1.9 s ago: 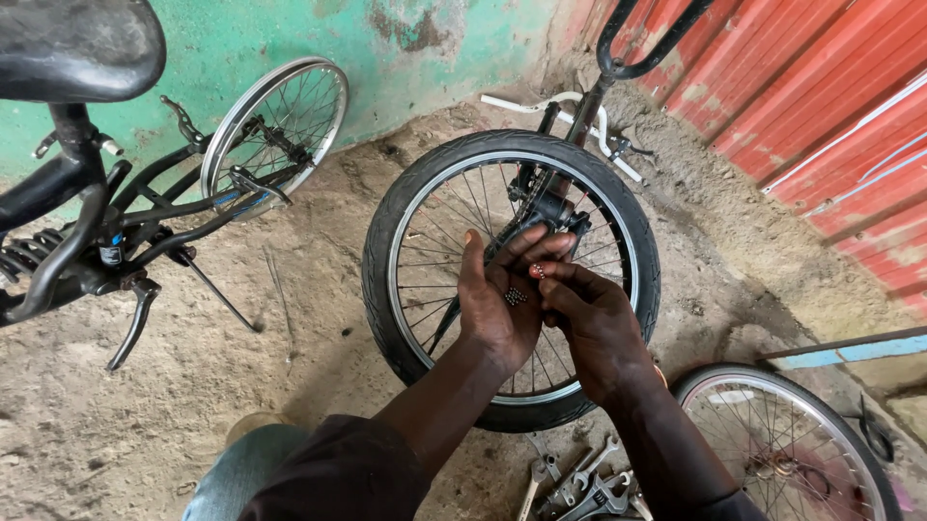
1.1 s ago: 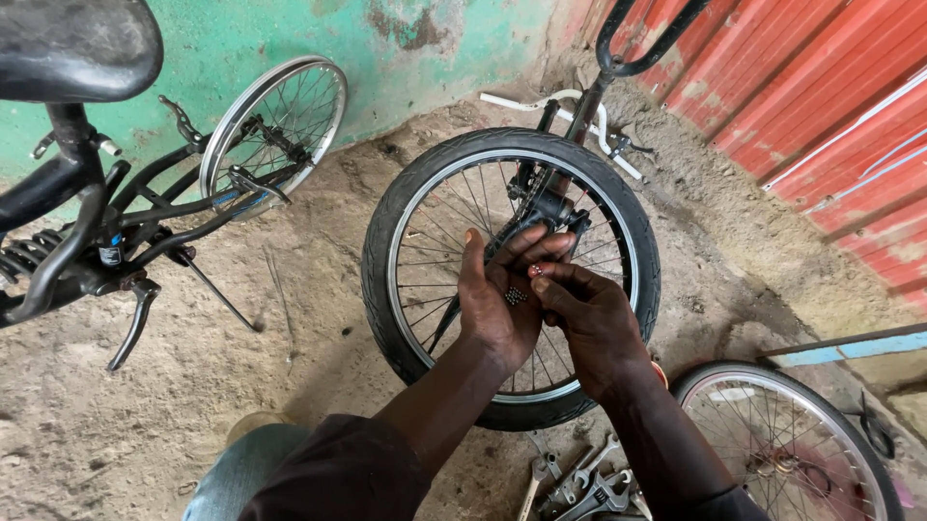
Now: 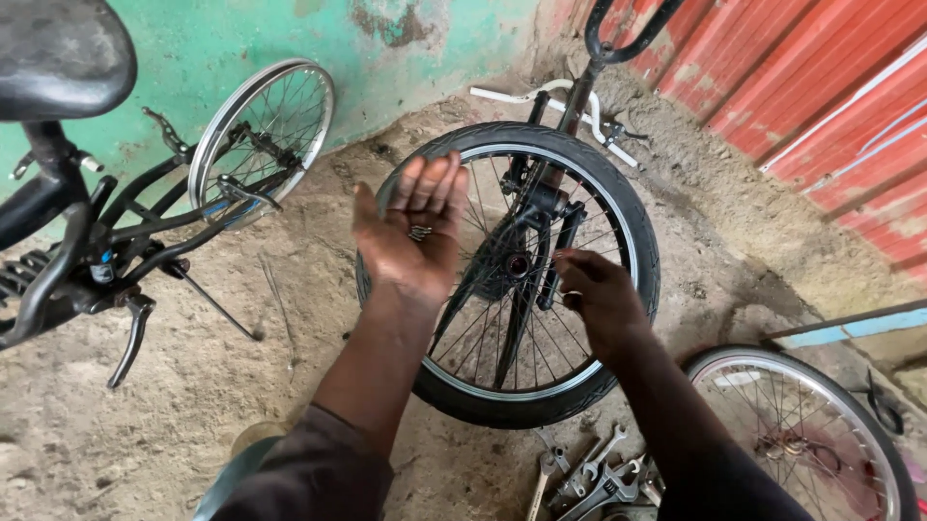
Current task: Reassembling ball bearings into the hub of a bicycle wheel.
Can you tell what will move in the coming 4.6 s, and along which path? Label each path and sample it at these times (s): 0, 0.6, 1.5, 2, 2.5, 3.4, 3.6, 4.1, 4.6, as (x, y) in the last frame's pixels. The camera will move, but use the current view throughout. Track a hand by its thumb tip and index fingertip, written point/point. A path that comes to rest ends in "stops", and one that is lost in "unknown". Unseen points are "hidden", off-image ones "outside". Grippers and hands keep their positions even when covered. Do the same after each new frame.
pile of steel ball bearings: (419, 232) (435, 233) (446, 237) (449, 238) stops
red-greased ball bearings: (558, 258) (520, 263) hidden hidden hidden hidden hidden hidden hidden
left hand: (354, 187)/(413, 160) (379, 177)/(434, 162) (387, 176)/(446, 166) (392, 177)/(449, 167) (394, 179)/(451, 167) stops
right hand: (555, 271)/(556, 259) (526, 288)/(521, 257) (539, 294)/(521, 266) (541, 299)/(522, 270) (526, 306)/(517, 274) stops

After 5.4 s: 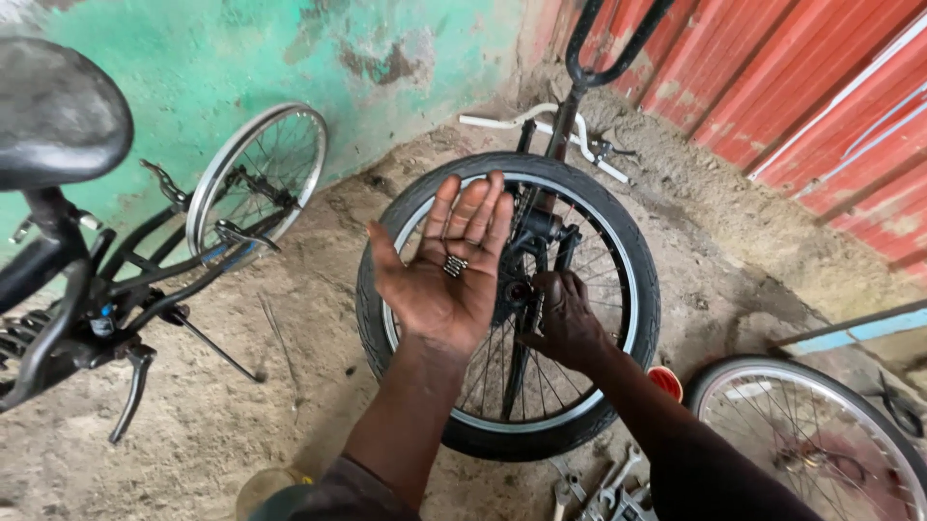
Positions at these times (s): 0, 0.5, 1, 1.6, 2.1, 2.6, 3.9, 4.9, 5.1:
left hand: (365, 221)/(451, 181) (356, 224)/(434, 184) (359, 220)/(432, 185) stops
right hand: (520, 342)/(533, 285) (514, 330)/(536, 281) (499, 304)/(554, 287) (500, 331)/(545, 300) (519, 331)/(527, 290) (525, 311)/(524, 288) (516, 336)/(544, 288) (519, 326)/(541, 302) (516, 328)/(536, 293)

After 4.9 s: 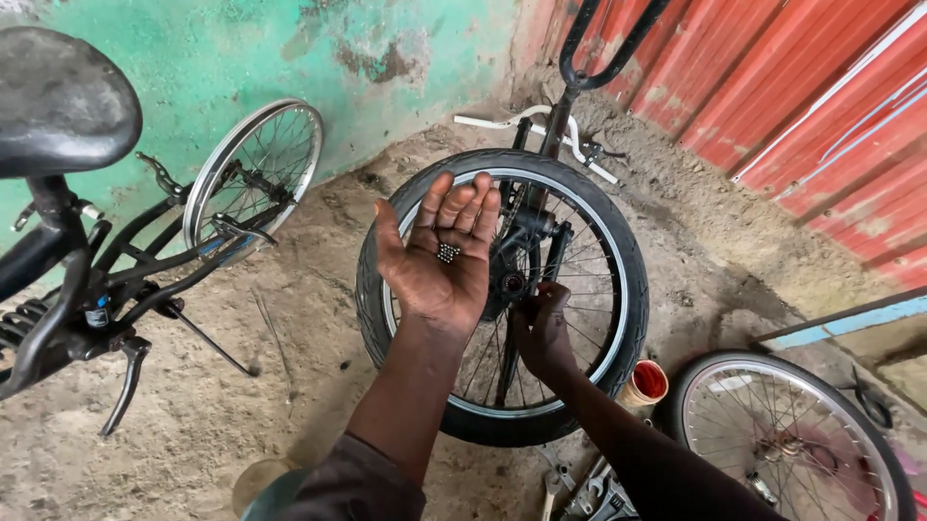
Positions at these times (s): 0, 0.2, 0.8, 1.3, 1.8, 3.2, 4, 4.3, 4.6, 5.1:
pile of steel ball bearings: (448, 252) (448, 252) (447, 251) (448, 253) (449, 255) (497, 291) (496, 291) (481, 283) (426, 250) (439, 253)
red-greased ball bearings: hidden hidden hidden hidden hidden hidden (522, 280) (541, 270) (542, 269) hidden
left hand: (374, 204)/(443, 177) (375, 204)/(443, 178) (373, 203)/(442, 177) (375, 203)/(443, 177) (376, 204)/(445, 178) (410, 248)/(512, 208) (414, 243)/(511, 211) (404, 238)/(486, 201) (344, 208)/(416, 168) (358, 207)/(431, 173)
right hand: (517, 316)/(539, 293) (514, 317)/(534, 283) (508, 312)/(509, 285) (507, 311)/(514, 289) (508, 312)/(511, 290) (525, 318)/(513, 283) (535, 294)/(523, 276) (551, 282)/(539, 268) (549, 286)/(544, 271) (526, 300)/(516, 281)

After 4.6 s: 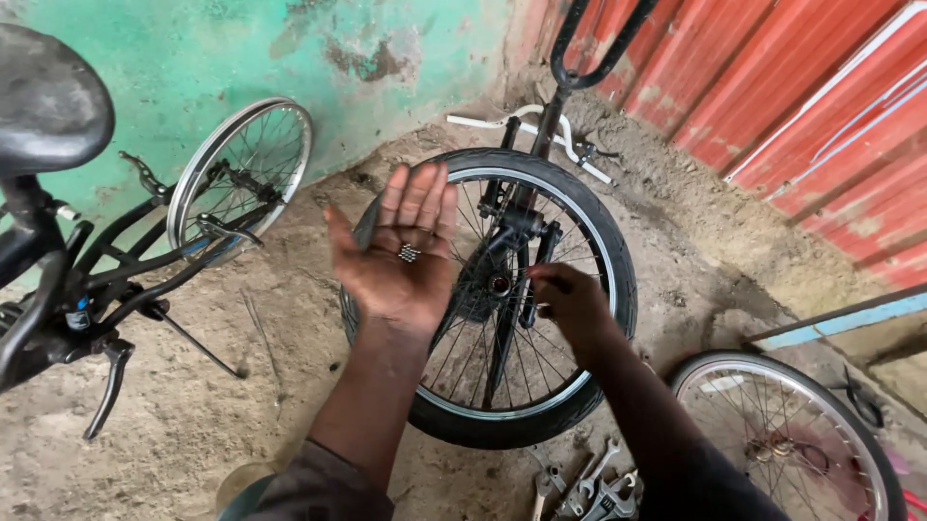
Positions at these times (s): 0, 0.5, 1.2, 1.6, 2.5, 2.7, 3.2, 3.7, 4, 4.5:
pile of steel ball bearings: (407, 253) (420, 257) (427, 258) stops
left hand: (323, 210)/(397, 170) (336, 209)/(411, 175) (347, 208)/(423, 180) stops
right hand: (536, 289)/(531, 274) (513, 302)/(504, 284) (505, 309)/(502, 291) (497, 310)/(499, 290) (503, 308)/(505, 288) (514, 300)/(519, 277) (506, 313)/(501, 287) (505, 301)/(507, 281) (509, 307)/(504, 285) (498, 316)/(501, 295)

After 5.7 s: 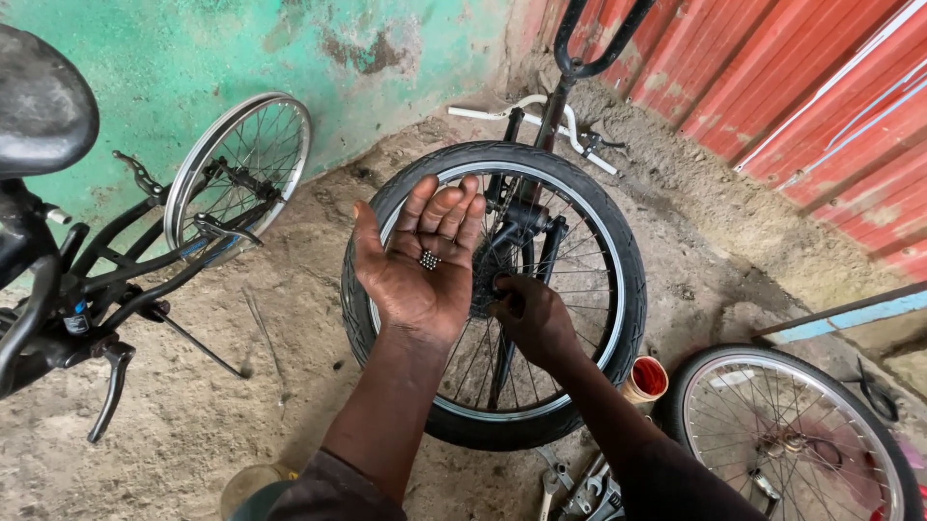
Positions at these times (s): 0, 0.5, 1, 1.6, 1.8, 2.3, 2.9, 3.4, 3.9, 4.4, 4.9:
left hand: (353, 206)/(426, 180) (352, 207)/(425, 181) (353, 207)/(426, 182) (351, 208)/(425, 182) (352, 207)/(426, 181) (355, 207)/(428, 182) (355, 207)/(429, 182) (356, 207)/(428, 182) (355, 208)/(428, 184) (351, 209)/(426, 180) (338, 223)/(445, 166)
right hand: (495, 309)/(497, 288) (508, 305)/(515, 279) (504, 314)/(508, 292) (506, 313)/(507, 288) (508, 314)/(506, 290) (505, 317)/(504, 288) (499, 316)/(500, 286) (506, 320)/(503, 287) (505, 318)/(502, 295) (512, 277)/(507, 263) (461, 277)/(449, 244)

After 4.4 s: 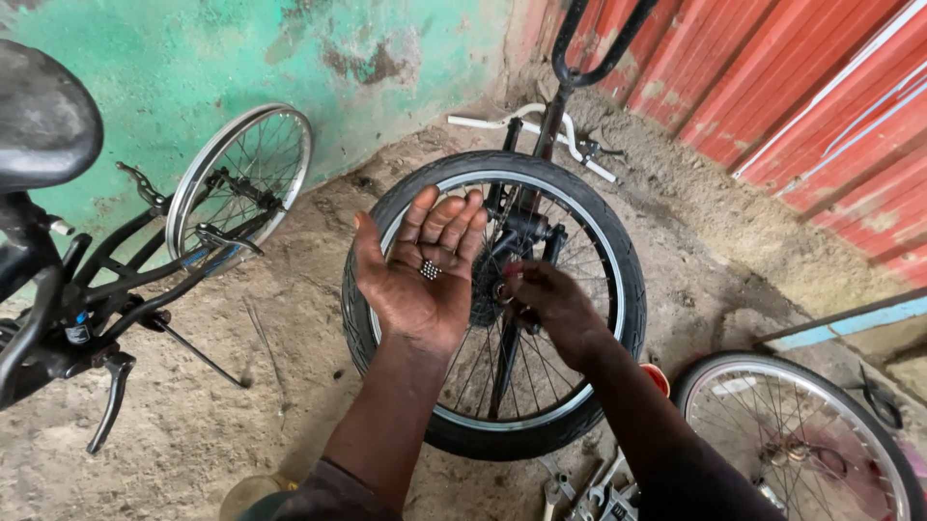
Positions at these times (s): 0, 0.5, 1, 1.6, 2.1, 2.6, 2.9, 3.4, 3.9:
pile of steel ball bearings: (430, 269) (443, 270) (444, 273) (442, 276) (451, 279) (461, 281) (468, 286) (473, 295) (480, 299)
red-greased ball bearings: hidden hidden hidden (466, 265) (488, 250) (492, 249) (489, 258) (505, 264) hidden
left hand: (354, 218)/(428, 190) (342, 232)/(447, 176) (349, 235)/(449, 182) (348, 235)/(450, 187) (365, 232)/(460, 190) (374, 236)/(471, 194) (384, 242)/(479, 205) (400, 243)/(484, 216) (415, 244)/(493, 221)
right hand: (511, 284)/(506, 271) (463, 285)/(451, 253) (466, 293)/(453, 269) (482, 279)/(468, 263) (509, 251)/(490, 247) (513, 251)/(497, 248) (505, 261)/(491, 256) (512, 249)/(507, 267) (497, 275)/(496, 281)

